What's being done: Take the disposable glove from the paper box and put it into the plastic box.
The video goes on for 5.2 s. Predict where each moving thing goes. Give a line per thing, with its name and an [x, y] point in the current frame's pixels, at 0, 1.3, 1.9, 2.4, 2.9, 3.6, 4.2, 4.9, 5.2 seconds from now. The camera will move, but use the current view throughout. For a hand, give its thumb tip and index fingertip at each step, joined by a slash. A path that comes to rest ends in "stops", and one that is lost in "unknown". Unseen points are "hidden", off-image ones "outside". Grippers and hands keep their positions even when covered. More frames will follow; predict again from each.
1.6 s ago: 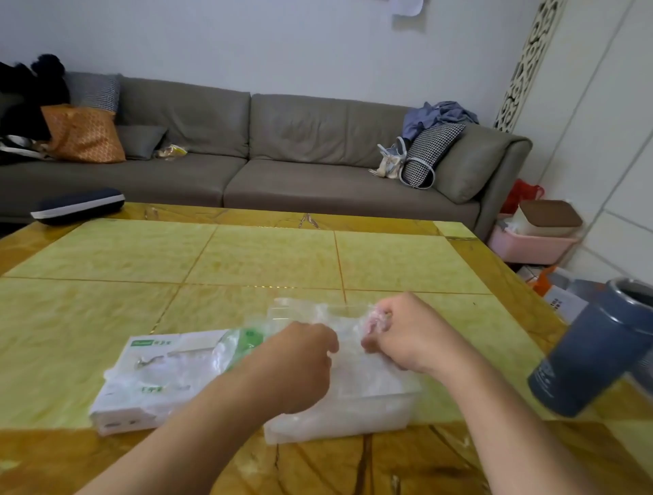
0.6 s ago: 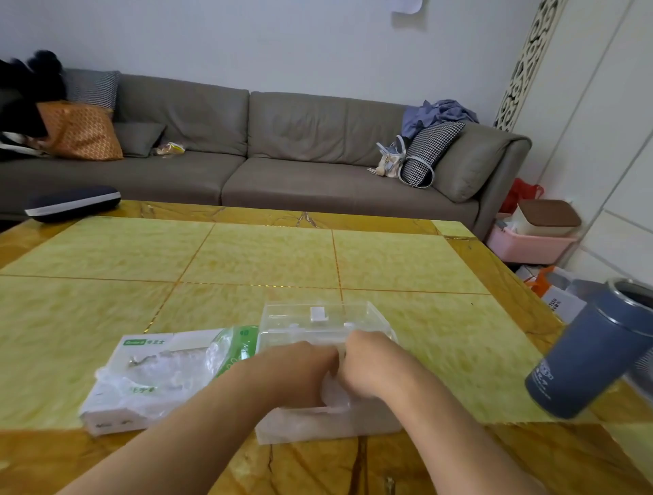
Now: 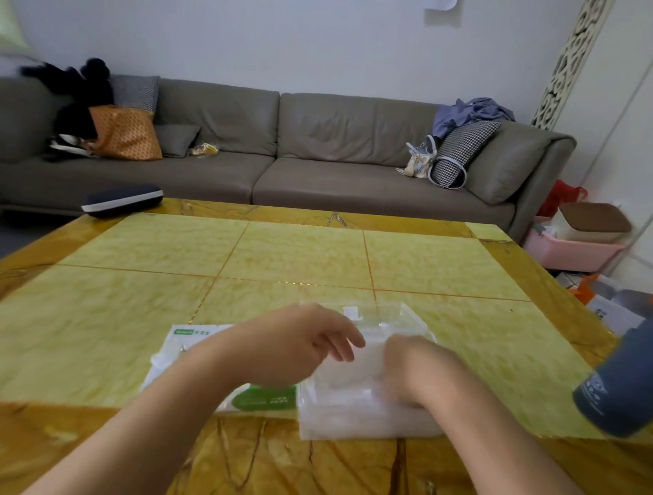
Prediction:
clear disposable plastic glove: hidden [237, 304] [282, 360] [307, 383] [351, 365] [395, 375] [389, 391] [370, 394] [370, 381]
left hand: [312, 344]/[360, 348] [209, 297]/[237, 310] [257, 322]/[267, 331] [256, 349]/[264, 346] [223, 279]/[231, 277] [384, 396]/[384, 377] [376, 390]/[370, 388] [327, 389]/[342, 362] [345, 387]/[357, 366]
right hand: [391, 383]/[391, 376] [281, 300]/[280, 299] [311, 307]/[314, 312] [319, 316]/[329, 307] [398, 304]/[396, 309] [422, 342]/[419, 356] [392, 342]/[389, 346] [387, 389]/[387, 387] [401, 369]/[398, 377]

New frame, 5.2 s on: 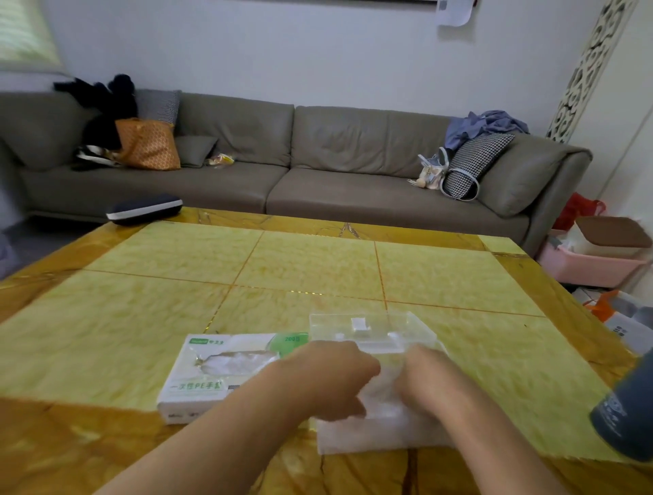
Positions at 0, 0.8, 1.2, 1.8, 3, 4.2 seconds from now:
clear disposable plastic glove: hidden [252, 371] [249, 362] [245, 351] [265, 345] [310, 322]
left hand: [357, 397]/[369, 377] [240, 358]/[225, 362] [253, 328]/[250, 343] [239, 302]/[224, 343] [248, 365]/[236, 370] [274, 336]/[273, 318]
right hand: [412, 382]/[409, 389] [282, 411]/[260, 390] [279, 410]/[254, 385] [274, 412]/[254, 386] [297, 313]/[291, 327] [355, 300]/[347, 314]

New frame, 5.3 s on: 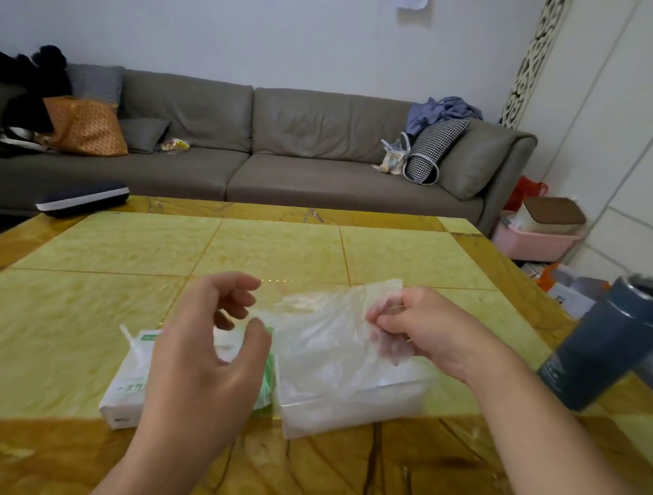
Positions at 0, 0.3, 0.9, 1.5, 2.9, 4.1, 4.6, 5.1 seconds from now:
clear disposable plastic glove: [337, 337] [355, 359] [372, 363] [359, 377] [313, 377] hidden hidden hidden
clear disposable plastic glove: hidden [206, 366] [206, 366] [206, 366] [206, 366] [245, 336] [230, 357] [229, 390]
left hand: [263, 323]/[269, 289] [343, 340]/[354, 334] [352, 387]/[361, 348] [355, 378]/[346, 378] [248, 344]/[245, 328] [214, 281]/[243, 305] [237, 320]/[239, 330] [232, 320]/[237, 330]
right hand: [386, 326]/[372, 325] [393, 341]/[371, 342] [420, 338]/[415, 335] [373, 342]/[365, 348] [352, 326]/[330, 320] [299, 292]/[308, 320] [275, 322]/[284, 330] [275, 343]/[274, 327]

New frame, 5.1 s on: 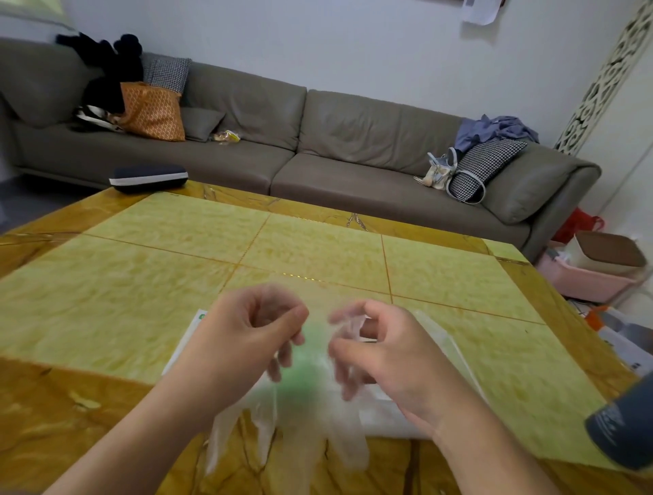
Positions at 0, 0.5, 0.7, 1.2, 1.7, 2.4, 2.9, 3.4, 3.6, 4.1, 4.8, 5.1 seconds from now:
clear disposable plastic glove: [301, 383] [289, 358] [296, 354] [351, 368] [389, 344] [418, 380] [418, 376] [405, 390] [393, 388] [394, 403] [389, 394] hidden
left hand: [298, 314]/[302, 325] [272, 289]/[277, 294] [278, 291]/[281, 301] [287, 309]/[291, 318] [361, 291]/[379, 272] [411, 387]/[390, 359] [408, 410]/[373, 373] [374, 370]/[373, 379] [382, 390]/[393, 367] [378, 390]/[374, 401] [357, 347]/[390, 342] [265, 331]/[231, 344]
right hand: [335, 343]/[334, 328] [351, 343]/[357, 346] [367, 310]/[378, 322] [388, 318]/[389, 324] [432, 333]/[423, 341] [448, 354]/[444, 352] [460, 362]/[458, 357] [418, 358]/[407, 359] [395, 380]/[396, 381] [397, 400]/[399, 371] [427, 358]/[405, 365] [361, 344]/[332, 320]

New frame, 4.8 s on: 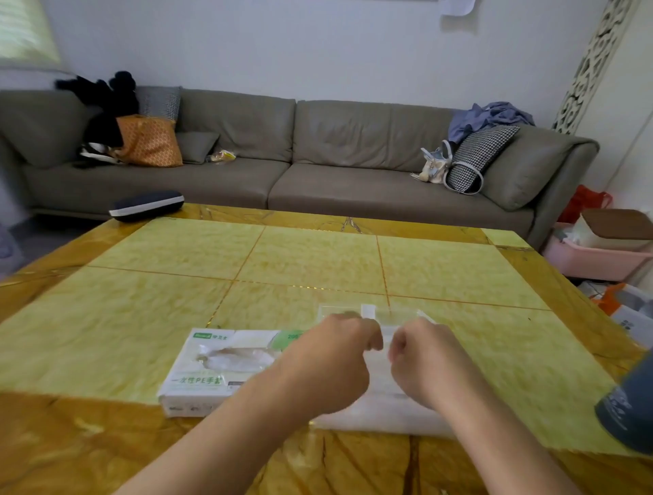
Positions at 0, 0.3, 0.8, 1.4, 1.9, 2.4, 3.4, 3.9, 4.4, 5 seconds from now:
clear disposable plastic glove: hidden hidden [246, 363] [239, 356] [239, 353] [237, 365] [213, 323] [185, 268] [257, 298] [308, 341]
left hand: [342, 351]/[377, 343] [254, 344]/[222, 359] [249, 340]/[233, 355] [261, 336]/[254, 345] [247, 324]/[250, 337] [256, 338]/[244, 344] [225, 278]/[236, 286] [140, 211]/[187, 230] [292, 274]/[291, 265] [269, 304]/[275, 308]
right hand: [416, 356]/[396, 365] [345, 349]/[316, 327] [289, 398]/[262, 383] [296, 392]/[260, 372] [292, 394]/[261, 381] [291, 395]/[265, 388] [289, 400]/[271, 390] [289, 392]/[275, 399] [333, 268]/[329, 278] [375, 278]/[372, 292]

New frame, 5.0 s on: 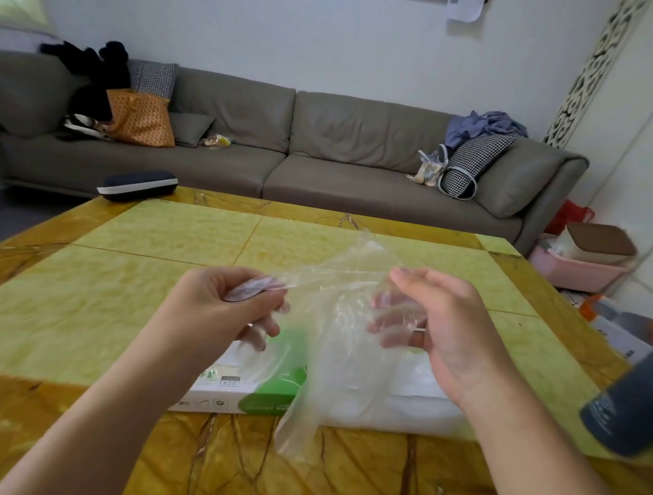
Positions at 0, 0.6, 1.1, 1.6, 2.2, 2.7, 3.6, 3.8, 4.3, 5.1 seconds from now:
clear disposable plastic glove: [337, 337] [357, 351] [391, 342] [423, 366] [428, 384] [408, 393] [384, 383] [384, 383] [384, 383] hidden
clear disposable plastic glove: hidden hidden hidden [226, 346] [226, 346] [226, 346] [226, 346] [232, 342] [247, 333] [301, 363]
left hand: [282, 295]/[287, 300] [283, 304]/[290, 303] [306, 274]/[309, 252] [389, 370]/[384, 358] [395, 400]/[385, 377] [382, 393]/[371, 362] [362, 347]/[386, 343] [297, 324]/[316, 308] [236, 300]/[240, 308] [284, 267]/[317, 316]
right hand: [390, 275]/[385, 289] [390, 291]/[393, 311] [426, 309]/[424, 322] [422, 332]/[434, 348] [429, 317]/[428, 320] [396, 392]/[399, 387] [425, 354]/[406, 368] [416, 341]/[385, 342] [288, 403]/[248, 370] [325, 305]/[323, 321]

